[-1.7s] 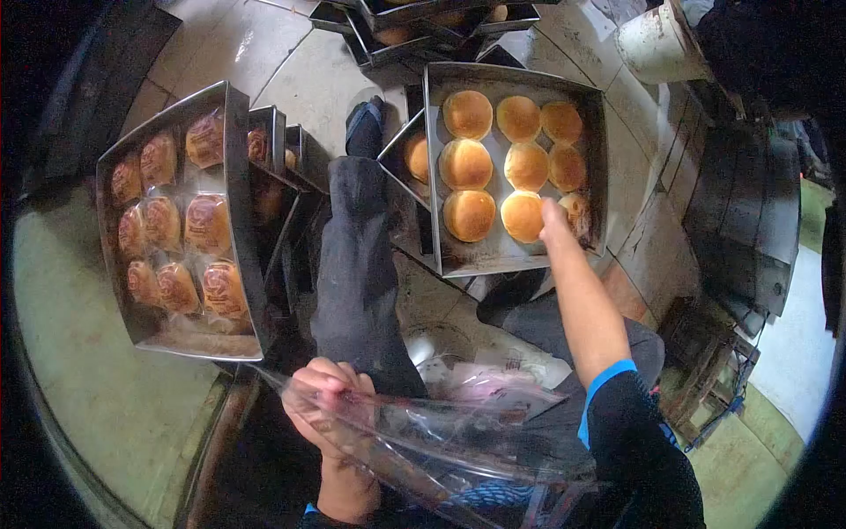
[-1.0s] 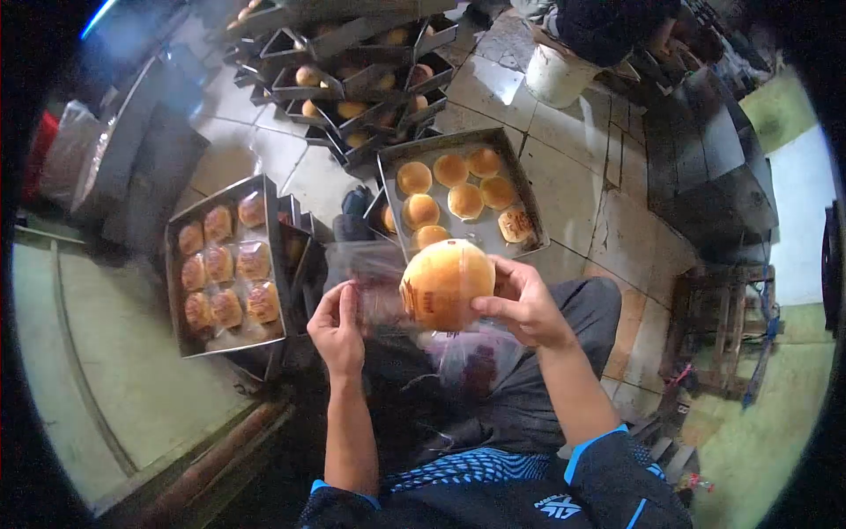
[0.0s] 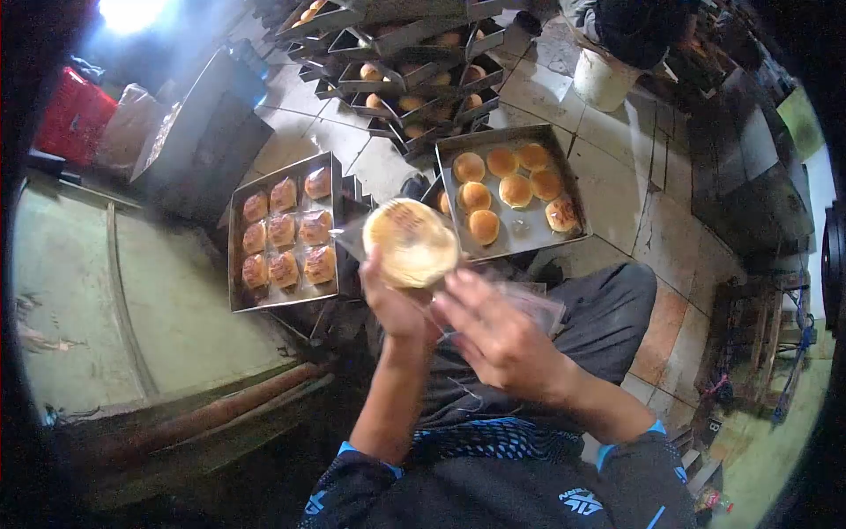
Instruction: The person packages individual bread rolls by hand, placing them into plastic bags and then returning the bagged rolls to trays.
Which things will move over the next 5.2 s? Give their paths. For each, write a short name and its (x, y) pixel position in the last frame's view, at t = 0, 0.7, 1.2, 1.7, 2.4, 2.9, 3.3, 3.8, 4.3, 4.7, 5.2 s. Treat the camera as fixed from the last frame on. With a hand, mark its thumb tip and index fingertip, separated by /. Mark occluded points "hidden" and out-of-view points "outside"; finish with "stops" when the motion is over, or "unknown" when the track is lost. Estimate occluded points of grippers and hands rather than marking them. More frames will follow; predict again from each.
round golden bread roll: (410, 243) (447, 278) (401, 257) (419, 256) (427, 280) (527, 225) stops
round golden bread roll: (482, 226) (482, 226) (482, 226) (482, 226) (482, 226) (482, 226) (482, 226) (482, 226) (482, 226) (474, 229) (484, 260)
clear printed plastic bag: (407, 249) (445, 283) (402, 267) (419, 256) (427, 280) (527, 225) stops
clear printed plastic bag: hidden hidden hidden hidden hidden hidden (524, 301) (433, 251) (431, 245) (428, 250) (443, 261)
left hand: (375, 253)/(418, 219) (388, 276)/(442, 258) (376, 285)/(368, 280) (364, 248)/(370, 253) (363, 250)/(370, 247) (509, 297)/(509, 283) (529, 299)/(524, 276) (384, 247)/(388, 248) (384, 238)/(385, 247) (384, 240)/(385, 243) (394, 243)/(396, 239)
right hand: (463, 343)/(441, 300) (476, 287)/(475, 274) (451, 256)/(452, 251) (431, 203)/(441, 220) (436, 285)/(432, 244) (531, 264)/(534, 277) (557, 280)/(553, 272) (529, 242)/(525, 231) (501, 215)/(501, 221) (490, 218)/(492, 230) (506, 282)/(496, 249)

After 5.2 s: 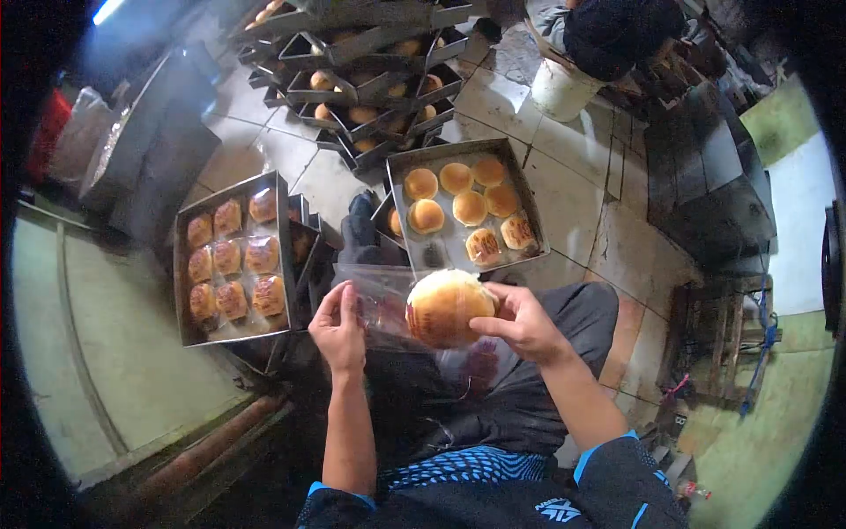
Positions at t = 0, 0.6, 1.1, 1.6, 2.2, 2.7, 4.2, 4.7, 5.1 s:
round golden bread roll: (448, 308) (390, 352) (349, 290) (363, 290) (370, 304) (380, 293) (440, 257) stops
clear printed plastic bag: (403, 308) (352, 304) (351, 289) (366, 302) (371, 315) (385, 294) (440, 257) stops
clear printed plastic bag: hidden hidden hidden hidden hidden hidden (487, 328) (438, 294) (515, 303)
left hand: (348, 288)/(350, 282) (369, 465)/(368, 327) (304, 315)/(344, 273) (321, 303)/(362, 275) (329, 340)/(321, 334) (312, 298)/(320, 301) (492, 331)/(485, 326) (399, 285)/(399, 285) (457, 356)/(446, 332)
right hand: (472, 332)/(460, 294) (449, 430)/(423, 406) (448, 426)/(423, 412) (441, 342)/(445, 329) (413, 305)/(413, 300) (390, 241)/(398, 262) (510, 325)/(510, 321) (510, 269)/(510, 266) (567, 283)/(566, 281)

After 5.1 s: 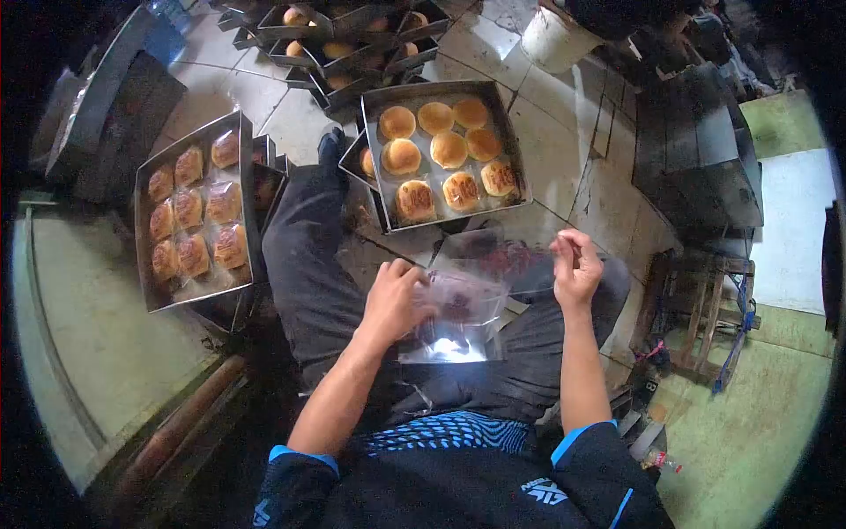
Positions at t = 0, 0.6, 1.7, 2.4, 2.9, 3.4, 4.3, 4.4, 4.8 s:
round golden bread roll: (400, 156) (400, 156) (401, 155) (418, 233) (390, 301) (377, 253) (413, 314) (409, 323) (352, 280)
clear printed plastic bag: (500, 254) (497, 266) (351, 216) (372, 235) (339, 239) (363, 244) (405, 308) (404, 312) (349, 291)
left hand: (434, 309)/(422, 283) (458, 325)/(450, 244) (285, 211)/(292, 216) (319, 217)/(324, 218) (274, 343)/(346, 228) (340, 297)/(360, 222) (354, 305)/(355, 268) (360, 336)/(355, 294) (279, 309)/(276, 282)
right hand: (559, 236)/(558, 234) (570, 251)/(570, 243) (421, 162)/(422, 163) (443, 243)/(427, 214) (429, 375)/(398, 351) (421, 372)/(397, 318) (442, 300)/(443, 285) (445, 281)/(436, 275) (394, 296)/(396, 284)

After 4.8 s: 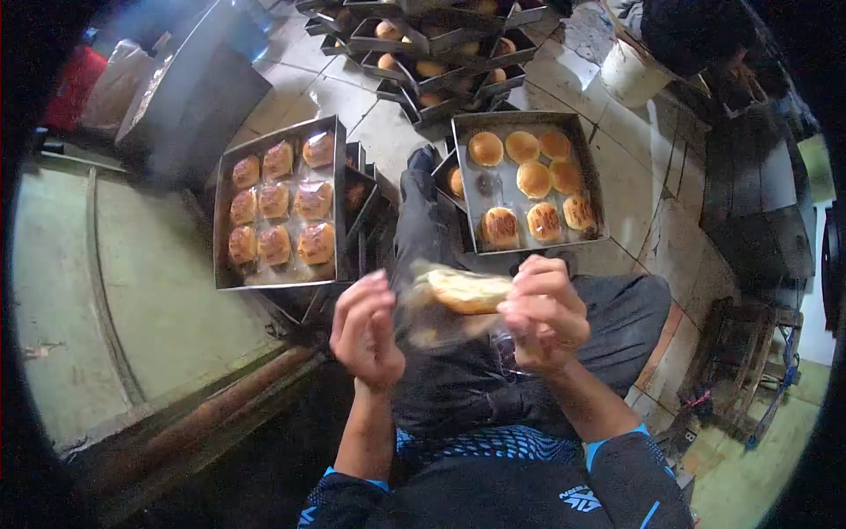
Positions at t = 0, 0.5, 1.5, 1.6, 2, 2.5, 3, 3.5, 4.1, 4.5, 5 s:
round golden bread roll: (465, 291) (457, 311) (431, 329) (421, 318) (476, 223) (495, 184) stops
round golden bread roll: (485, 148) (485, 148) (485, 148) (485, 148) (485, 148) (485, 148) (485, 148) (485, 148) (485, 148) (486, 152) (525, 202)
clear printed plastic bag: (456, 302) (457, 323) (431, 329) (421, 318) (476, 223) (495, 184) stops
clear printed plastic bag: hidden hidden hidden hidden hidden hidden (527, 320) (519, 321) (424, 215) (438, 217) (453, 195)
left hand: (388, 308)/(386, 283) (413, 316)/(396, 306) (384, 349)/(388, 351) (371, 322)/(378, 329) (348, 278)/(357, 278) (427, 276)/(427, 283) (504, 321)/(512, 294) (516, 318)/(525, 275) (386, 216)/(385, 226) (377, 203)/(374, 221) (420, 205)/(415, 211)
right hand: (502, 311)/(506, 299) (519, 312)/(524, 289) (493, 309)/(495, 320) (479, 303)/(485, 291) (485, 200)/(495, 200) (549, 320)/(557, 305) (545, 352)/(553, 334) (542, 342)/(541, 330) (500, 153)/(501, 157) (471, 140)/(483, 132) (548, 207)/(537, 188)

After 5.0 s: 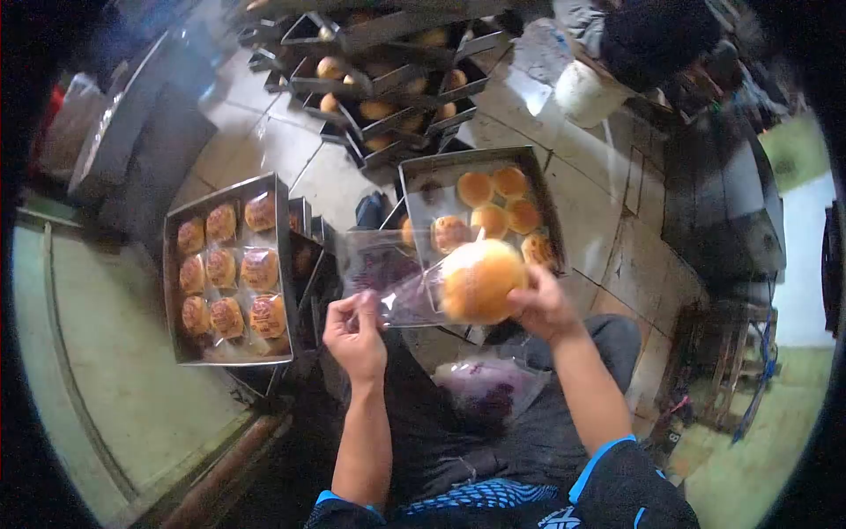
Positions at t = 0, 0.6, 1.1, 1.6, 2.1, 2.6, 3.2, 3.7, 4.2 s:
round golden bread roll: (482, 282) (433, 414) (380, 346) (358, 345) (440, 422) (394, 360) (384, 401) (447, 234) (438, 190)
clear printed plastic bag: (403, 280) (345, 349) (366, 322) (355, 340) (435, 409) (397, 366) (384, 399) (447, 234) (438, 190)
left hand: (368, 296)/(364, 301) outside/(412, 410) (346, 427)/(391, 355) (325, 399)/(374, 348) (399, 459)/(393, 435) (364, 394)/(360, 389) (341, 439)/(347, 441) (367, 370)/(364, 357) (495, 376)/(499, 362)
right hand: (509, 291)/(496, 264) (490, 498)/(477, 496) (479, 485)/(455, 474) (504, 523)/(495, 514) (503, 439)/(504, 427) (413, 374)/(423, 372) (453, 391)/(455, 391) (452, 227)/(460, 229) (515, 388)/(514, 370)

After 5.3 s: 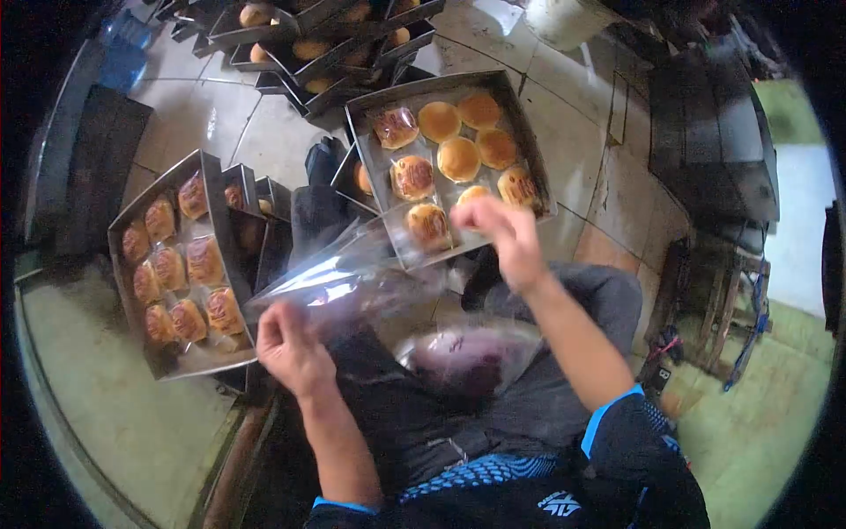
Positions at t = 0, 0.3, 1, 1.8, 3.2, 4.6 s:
round golden bread roll: (496, 147) (496, 148) (525, 153) (509, 461) (313, 421) (360, 388)
clear printed plastic bag: (364, 284) (393, 332) (381, 304) (436, 441) (331, 441) (360, 387)
left hand: (279, 302)/(284, 300) (284, 300)/(288, 298) (303, 286)/(310, 281) (361, 416)/(362, 389) (266, 455)/(313, 392) (327, 429)/(331, 428)
right hand: (468, 221)/(461, 219) (505, 133)/(515, 137) (555, 149)/(544, 148) (539, 469)/(520, 429) outside (416, 369)/(428, 384)

